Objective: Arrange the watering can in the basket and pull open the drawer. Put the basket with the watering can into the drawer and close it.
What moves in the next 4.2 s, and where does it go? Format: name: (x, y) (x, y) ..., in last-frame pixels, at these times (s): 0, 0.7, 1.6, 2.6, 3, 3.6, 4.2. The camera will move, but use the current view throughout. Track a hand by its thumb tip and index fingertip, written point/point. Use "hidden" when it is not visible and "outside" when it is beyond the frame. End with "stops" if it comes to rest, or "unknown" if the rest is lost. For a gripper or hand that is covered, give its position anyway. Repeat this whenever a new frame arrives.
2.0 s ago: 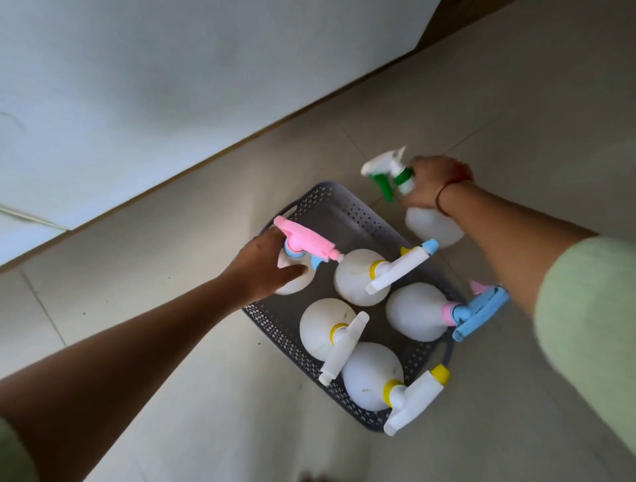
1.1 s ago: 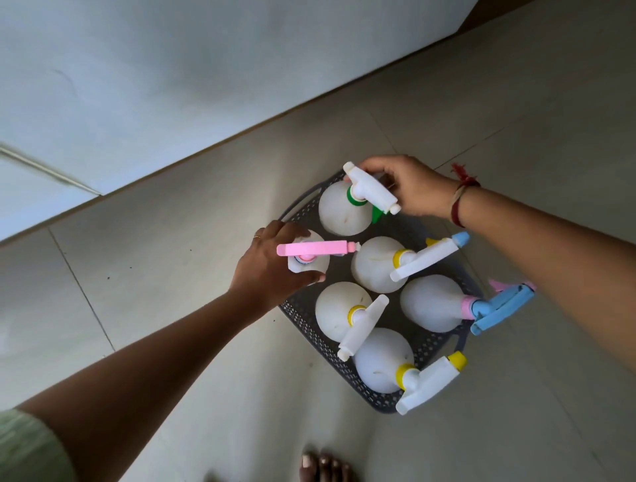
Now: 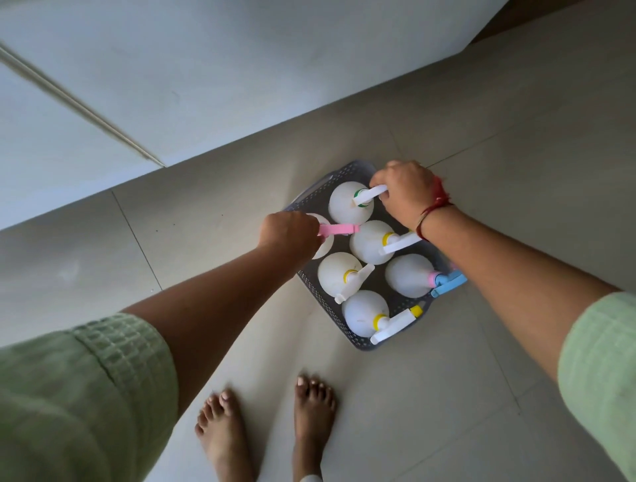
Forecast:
white cabinet drawer: (60, 154) (60, 154) (60, 154) (39, 246) (39, 288) (41, 307) (88, 285)
left hand: (325, 226)/(306, 227) (219, 239)/(195, 221) outside/(21, 310) outside outside outside outside/(48, 456)
right hand: (387, 182)/(372, 182) (278, 211)/(276, 175) (115, 179)/(112, 198) (116, 296)/(84, 305) (145, 393)/(91, 373) (159, 440)/(200, 393) (126, 404)/(171, 469)

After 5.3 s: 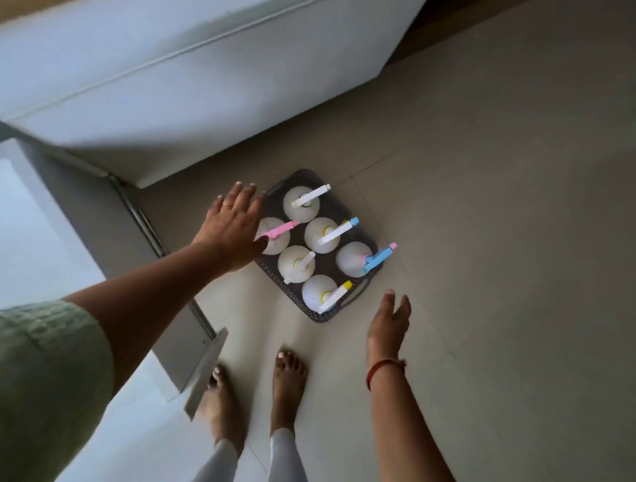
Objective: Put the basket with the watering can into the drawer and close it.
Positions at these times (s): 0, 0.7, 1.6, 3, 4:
spray bottle with white and green nozzle: (302, 203) (302, 203) (319, 166) outside outside
spray bottle with pink nozzle: (273, 235) (273, 235) (285, 225) outside outside
grey perforated plastic basket: (313, 246) (310, 246) (339, 234) outside outside
left hand: (268, 237)/(263, 187) (256, 215)/(251, 199) (250, 198)/(251, 181) outside outside
right hand: (389, 292)/(403, 294) (349, 285)/(354, 285) (406, 276)/(404, 269) (207, 207)/(213, 217) (39, 319)/(37, 318)

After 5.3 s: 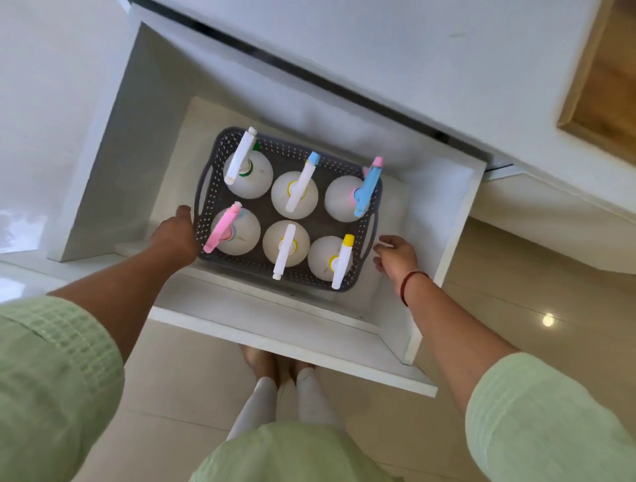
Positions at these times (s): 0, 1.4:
white cabinet drawer: (268, 219) (276, 178)
left hand: (191, 237)/(184, 215) (214, 254)/(174, 147)
right hand: (374, 247)/(376, 239) (347, 294)/(356, 266)

